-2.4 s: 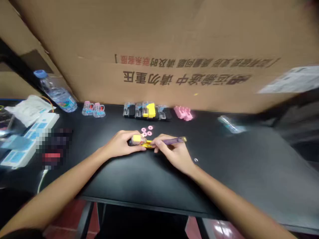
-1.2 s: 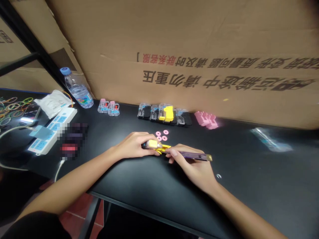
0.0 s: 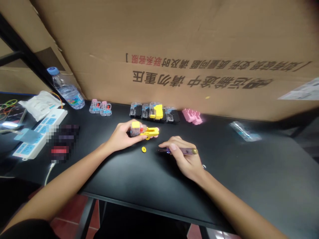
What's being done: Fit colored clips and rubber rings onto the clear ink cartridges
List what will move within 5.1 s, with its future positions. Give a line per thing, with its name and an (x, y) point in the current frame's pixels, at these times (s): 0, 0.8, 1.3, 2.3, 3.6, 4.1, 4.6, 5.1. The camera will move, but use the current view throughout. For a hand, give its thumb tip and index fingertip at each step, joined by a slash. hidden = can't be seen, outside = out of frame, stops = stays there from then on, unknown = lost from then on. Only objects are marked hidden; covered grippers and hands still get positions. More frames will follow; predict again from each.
purple screwdriver: (180, 151) (182, 143) (167, 147) (178, 151) (213, 122) (202, 129) (188, 138) (171, 149)
clear cartridge with yellow cap: (137, 129) (135, 120) (153, 136) (147, 135) (120, 115) (117, 109) stops
yellow clip: (151, 133) (150, 123) (160, 143) (164, 147) (202, 117) stops
clear cartridge with yellow cap: (153, 111) (153, 111) (153, 111) (153, 111) (153, 111) (153, 111) (154, 110) (153, 140)
yellow clip: (159, 112) (159, 112) (159, 112) (159, 112) (159, 112) (159, 112) (159, 110) (161, 140)
left hand: (147, 136)/(142, 129) (144, 128)/(141, 117) (153, 144)/(153, 135) (145, 138)/(147, 130) (126, 120)/(123, 120) (122, 121)/(123, 113) (124, 124)/(119, 109) (151, 141)/(156, 135)
right hand: (169, 143)/(160, 148) (173, 135)/(165, 141) (160, 146)/(156, 145) (168, 141)/(170, 149) (206, 118)/(204, 118) (163, 119)/(161, 113) (161, 112)/(158, 108) (161, 142)/(158, 134)

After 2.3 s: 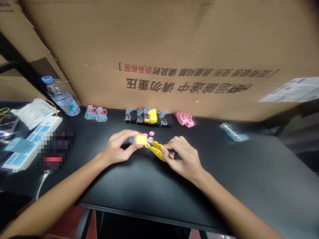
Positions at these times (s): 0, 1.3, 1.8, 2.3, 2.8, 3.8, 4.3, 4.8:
purple screwdriver: (171, 155) (203, 124) (194, 132) (181, 141) (165, 153) (171, 146) (177, 146) (177, 151)
clear cartridge with yellow cap: (141, 140) (115, 121) (112, 114) stops
yellow clip: (158, 151) (193, 121) stops
clear cartridge with yellow cap: (147, 116) (147, 116) (147, 116) (148, 115) (147, 145) (135, 147) (138, 146) (139, 146)
yellow clip: (153, 116) (153, 116) (153, 116) (153, 114) (154, 144) (149, 154) stops
left hand: (140, 142)/(141, 135) (121, 125)/(119, 125) (118, 127)/(119, 119) (120, 129)/(114, 114) (145, 146)/(150, 139) (144, 157)/(140, 146) (146, 160)/(142, 149) (146, 160)/(142, 149)
right hand: (162, 145)/(165, 153) (197, 121)/(196, 121) (157, 123)/(155, 117) (155, 117)/(152, 112) (156, 146)/(152, 138) (166, 141)/(154, 136) (158, 141)/(158, 150) (157, 148)/(157, 150)

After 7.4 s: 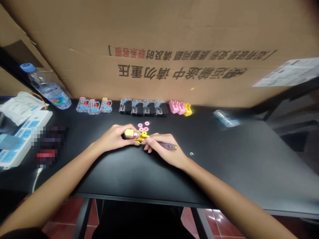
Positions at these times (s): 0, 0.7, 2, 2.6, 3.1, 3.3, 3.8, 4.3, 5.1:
purple screwdriver: (164, 145) (162, 145) (163, 144) (159, 150) (167, 146) (193, 118) (216, 112) (209, 110) (169, 124)
clear cartridge with yellow cap: (131, 134) (115, 113) (140, 128) (145, 134) (131, 120) (108, 104) (110, 109) (111, 111) (113, 106)
yellow clip: (142, 140) (133, 116) (145, 143) (146, 149) (151, 143) (178, 116) (205, 112) (195, 113) (194, 113)
left hand: (139, 144)/(137, 135) (129, 119)/(120, 108) (139, 134)/(140, 128) (140, 139)/(141, 135) (133, 126)/(131, 119) (113, 107)/(104, 101) (116, 114)/(116, 106) (115, 116)/(113, 109) (122, 121)/(119, 107)
right hand: (146, 138)/(145, 150) (148, 140)/(143, 146) (148, 136)/(148, 134) (147, 143)/(154, 149) (156, 137)/(160, 145) (185, 115)/(185, 120) (209, 112)/(210, 114) (200, 107)/(198, 112) (167, 123)/(159, 114)

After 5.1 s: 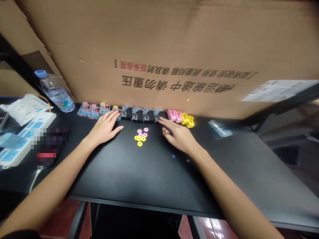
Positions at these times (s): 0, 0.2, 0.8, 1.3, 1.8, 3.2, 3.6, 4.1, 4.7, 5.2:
purple screwdriver: (167, 131) (167, 131) (164, 134) (155, 149) (153, 152) (162, 146) (150, 152) (187, 131) (173, 142) (169, 142)
clear cartridge with black cap: (124, 112) (124, 112) (128, 119) (125, 129) (127, 127) (121, 126) (119, 124) (130, 142) stops
black clip: (129, 114) (129, 114) (131, 124) (131, 132) (133, 129) (139, 126) (135, 121) (142, 146) stops
yellow rubber ring: (140, 144) (140, 144) (140, 144) (140, 144) (142, 143) (143, 137) stops
left hand: (122, 126)/(120, 113) (125, 128)/(125, 116) (129, 130)/(133, 123) (130, 140)/(131, 122) (132, 136)/(132, 117) (133, 133)/(132, 124) (129, 127)/(127, 120) (135, 150)/(141, 141) (139, 150)/(143, 141) (141, 153)/(144, 143)
right hand: (165, 130)/(157, 121) (165, 130)/(159, 121) (161, 132)/(153, 123) (150, 146)/(140, 142) (148, 147)/(139, 143) (149, 143)/(145, 139) (142, 149)/(134, 143) (176, 123)/(165, 124) (156, 137)/(153, 139) (151, 142)/(148, 144)

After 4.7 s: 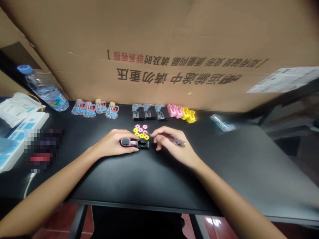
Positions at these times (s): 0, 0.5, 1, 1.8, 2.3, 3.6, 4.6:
purple screwdriver: (173, 140) (169, 141) (162, 140) (162, 141) (162, 141) (159, 139) (160, 149)
clear cartridge with black cap: (129, 142) (128, 143) (128, 143) (128, 142) (128, 142) (133, 131) (141, 139)
black clip: (143, 144) (143, 146) (141, 147) (141, 145) (140, 146) (145, 135) (151, 148)
left hand: (137, 150)/(141, 140) (139, 152)/(143, 142) (139, 153)/(142, 142) (139, 151)/(142, 141) (139, 153)/(141, 140) (139, 139)/(137, 131) (139, 143)/(143, 136)
right hand: (156, 136)/(152, 138) (150, 141)/(147, 143) (147, 140)/(147, 149) (143, 142)/(145, 148) (145, 140)/(145, 149) (153, 135)/(147, 132) (149, 142)/(151, 149)

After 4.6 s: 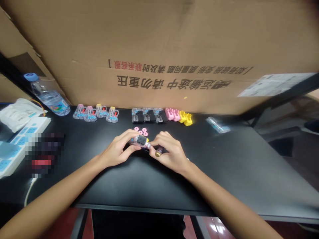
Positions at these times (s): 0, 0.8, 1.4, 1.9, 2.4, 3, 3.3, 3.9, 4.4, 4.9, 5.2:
purple screwdriver: (159, 151) (182, 133) (194, 123) (184, 121) (199, 121) (159, 132) (142, 125) (137, 117) (159, 144) (165, 145) (179, 138)
clear cartridge with black cap: (141, 141) (122, 128) (125, 131) (125, 133) (122, 138) (106, 135) (98, 134) (84, 132) stops
black clip: (151, 150) (176, 136) (190, 129) (177, 126) (191, 126) stops
clear cartridge with black clip: (138, 116) (138, 116) (138, 116) (138, 116) (138, 116) (138, 116) (136, 117) (134, 113) (133, 138) (134, 142) (139, 149)
left hand: (139, 145)/(142, 139) (124, 130)/(124, 110) (128, 133)/(128, 114) (128, 135)/(131, 121) (125, 133)/(125, 128) (118, 133)/(113, 138) (101, 127)/(98, 131) (117, 128)/(113, 135) (137, 142)/(137, 132) (136, 146)/(129, 140) (142, 155)/(134, 147)

